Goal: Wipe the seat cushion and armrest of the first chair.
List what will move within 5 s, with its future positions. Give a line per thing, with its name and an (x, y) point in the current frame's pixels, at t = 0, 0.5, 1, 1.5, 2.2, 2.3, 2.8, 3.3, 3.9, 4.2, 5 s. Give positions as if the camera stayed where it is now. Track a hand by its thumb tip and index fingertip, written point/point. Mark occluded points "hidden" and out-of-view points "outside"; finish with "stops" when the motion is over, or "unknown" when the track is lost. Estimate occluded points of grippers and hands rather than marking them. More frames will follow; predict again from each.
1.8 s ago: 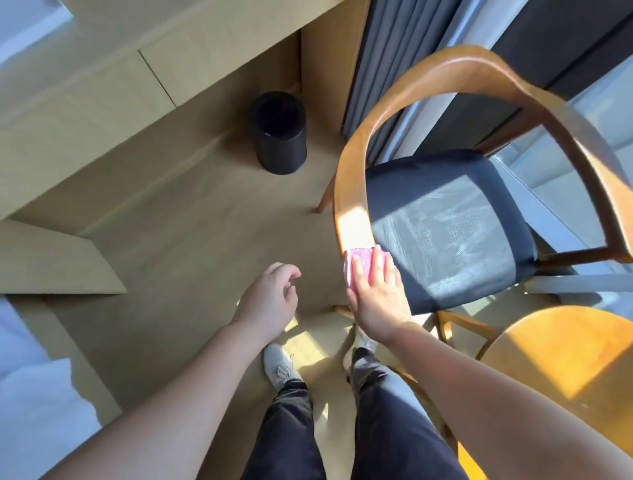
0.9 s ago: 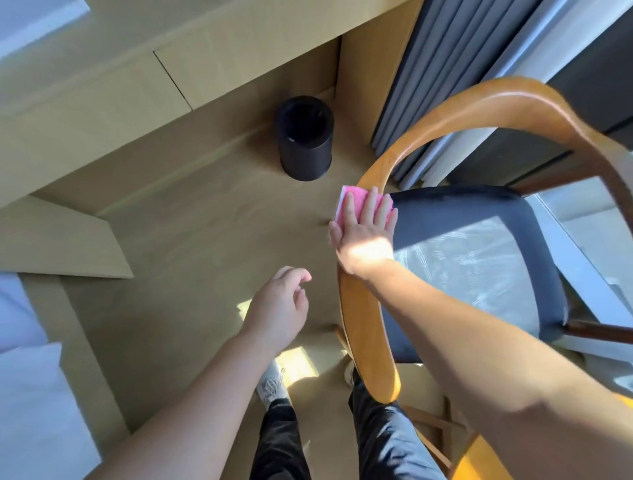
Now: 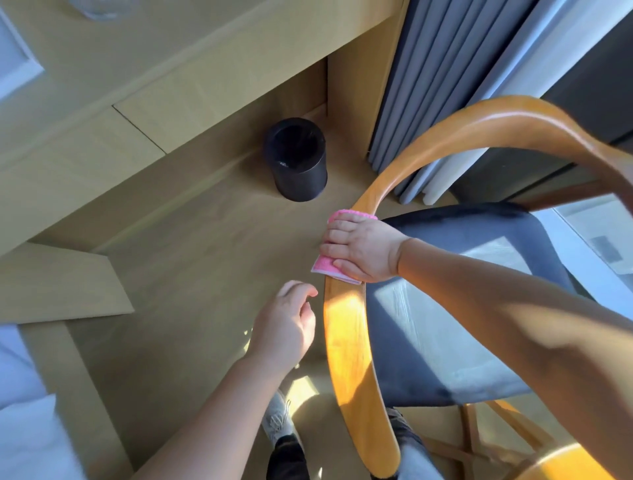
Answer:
pink cleaning cloth: (344, 244) (382, 187) (435, 137) (464, 120) (514, 109) (529, 113) (526, 109) (566, 137) (627, 174) outside outside
left hand: (304, 307)/(314, 295) (358, 234)/(346, 210) (388, 183)/(373, 164) (391, 187)/(390, 156) (387, 196)/(383, 171) (392, 190)/(387, 163) (519, 118)/(521, 80) (523, 118)/(523, 89) (528, 144)/(590, 106) (600, 170)/outside (573, 187)/outside
right hand: (333, 257)/(326, 245) (372, 195)/(366, 182) (423, 150)/(423, 129) (435, 113)/(447, 113) (533, 92)/(525, 95) (548, 96)/(539, 97) (549, 93)/(532, 103) (582, 127)/(575, 133) (620, 171)/outside (626, 190)/outside outside

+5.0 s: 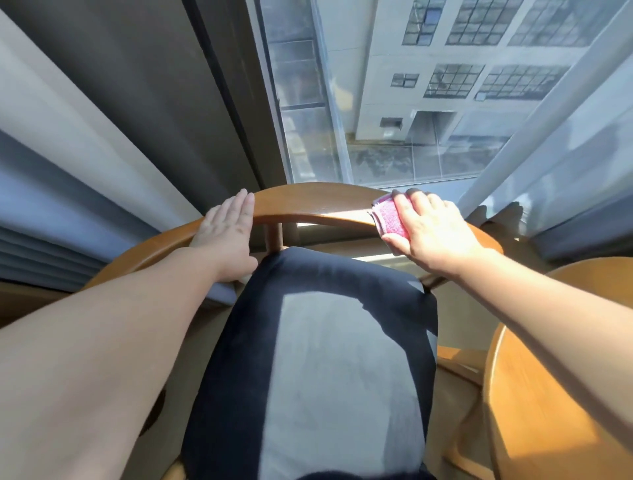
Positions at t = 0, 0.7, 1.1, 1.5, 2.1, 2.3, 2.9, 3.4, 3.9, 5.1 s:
pink cleaning cloth: (396, 217) (398, 217) (458, 243) (471, 267) (220, 382) (182, 394) (100, 361) (209, 225) (87, 393) outside
left hand: (249, 252)/(249, 189) (340, 257)/(359, 199) (339, 258)/(360, 199) (283, 319)/(280, 267) outside outside outside outside outside outside
right hand: (383, 231)/(401, 199) (387, 233)/(402, 190) (453, 264)/(473, 219) (479, 286)/(491, 271) (222, 385)/(228, 400) (176, 398)/(170, 409) (88, 379)/(118, 333) (192, 222)/(228, 229) (67, 404)/(105, 344) outside

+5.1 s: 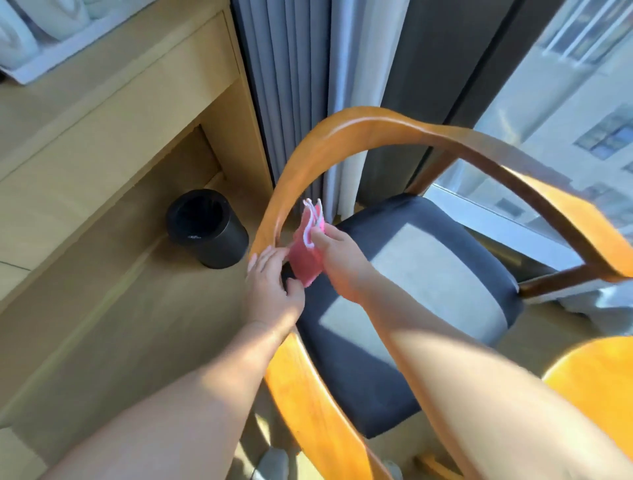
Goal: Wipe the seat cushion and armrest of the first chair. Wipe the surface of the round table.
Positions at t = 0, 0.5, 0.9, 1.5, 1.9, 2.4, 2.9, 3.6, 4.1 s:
pink cleaning cloth: (309, 245) outside hidden hidden hidden hidden hidden outside outside
left hand: (294, 275)/(296, 249) outside unknown
right hand: (310, 231)/(298, 240) outside unknown

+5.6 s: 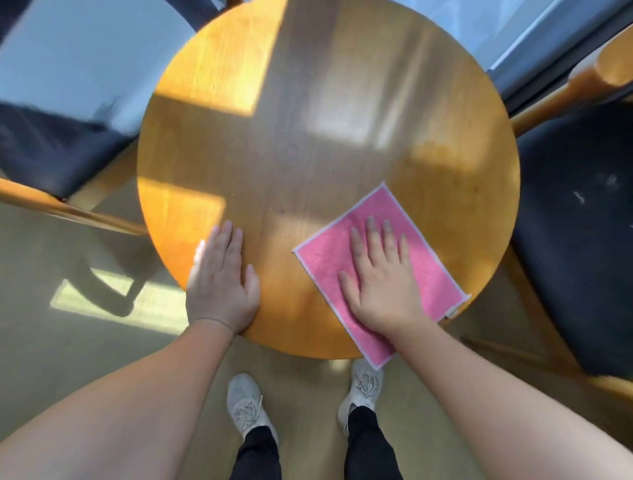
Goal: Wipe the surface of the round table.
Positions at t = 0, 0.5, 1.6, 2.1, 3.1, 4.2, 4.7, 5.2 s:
pink cleaning cloth: (381, 275) (373, 286) (336, 226) (331, 300) (299, 128) (287, 306) (223, 226) (235, 124)
left hand: (248, 264)/(232, 233) (249, 263)/(234, 233) (238, 261)/(235, 231) (232, 261)/(238, 232) (190, 243)/(194, 215) (147, 266)/(159, 229) (104, 285)/(118, 259) (171, 289)/(190, 259)
right hand: (345, 268)/(358, 230) (331, 281)/(348, 248) (293, 227)/(297, 192) (294, 298)/(309, 258) (256, 113)/(265, 80) (240, 329)/(242, 288) (183, 241)/(181, 214) (191, 120)/(188, 91)

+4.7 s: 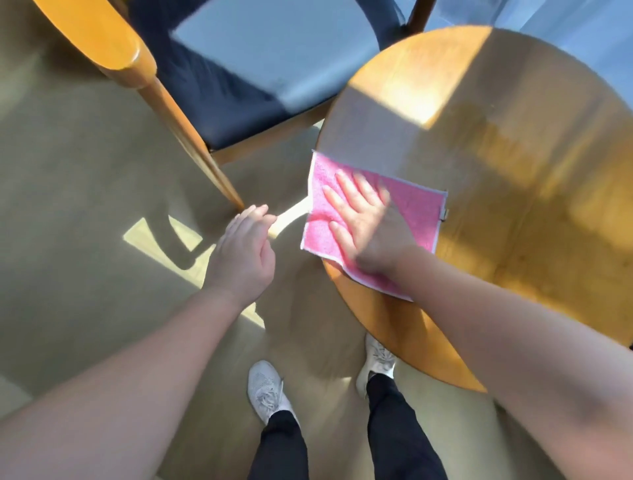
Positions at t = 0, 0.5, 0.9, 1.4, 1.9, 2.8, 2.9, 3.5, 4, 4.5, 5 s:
pink cleaning cloth: (374, 223) (412, 134) (394, 221) (357, 173) (398, 101) (470, 122) (456, 108) (477, 93) (534, 188) (529, 157) (486, 82)
left hand: (262, 242)/(271, 222) (316, 266)/(331, 242) (308, 266)/(339, 220) (311, 261)/(339, 216) (322, 271)/(329, 258) (388, 163)/(369, 136) (388, 163)/(368, 138) (387, 163)/(368, 139) (391, 162)/(370, 135) (439, 167)/(419, 139) (439, 170)/(416, 142)
right hand: (336, 225)/(332, 199) (377, 118)/(378, 91) (358, 209)/(365, 179) (313, 165)/(313, 132) (362, 79)/(363, 53) (437, 103)/(441, 75) (416, 94)/(421, 76) (439, 74)/(454, 49) (502, 158)/(525, 136) (508, 123)/(520, 105) (478, 45)/(483, 25)

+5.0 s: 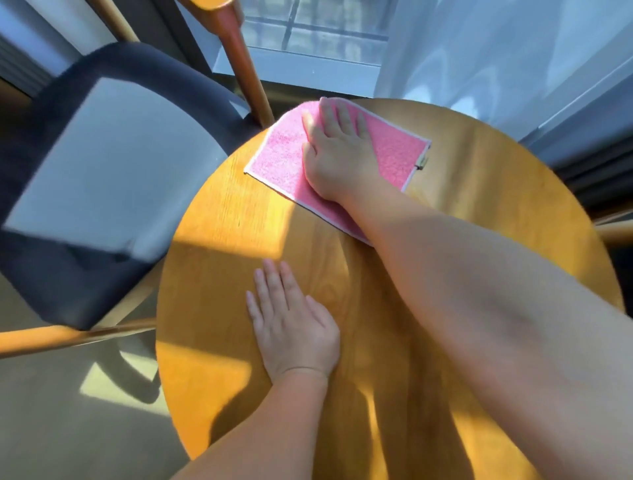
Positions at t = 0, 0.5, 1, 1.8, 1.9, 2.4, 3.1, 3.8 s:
pink cleaning cloth: (336, 163) (468, 255) (500, 296) (547, 260) (536, 240) (481, 174) (367, 131) (333, 112)
left hand: (307, 298)/(277, 267) (308, 300)/(277, 266) (354, 288)/(340, 246) (385, 288)/(350, 247) (387, 287)/(351, 247) (383, 289)/(351, 253) (383, 294)/(351, 257) (384, 293)/(355, 261)
right hand: (305, 138)/(307, 108) (426, 230)/(446, 191) (452, 269)/(482, 226) (518, 223)/(564, 196) (504, 200)/(548, 173) (442, 140)/(472, 111) (329, 94)/(342, 102) (320, 58)/(332, 77)

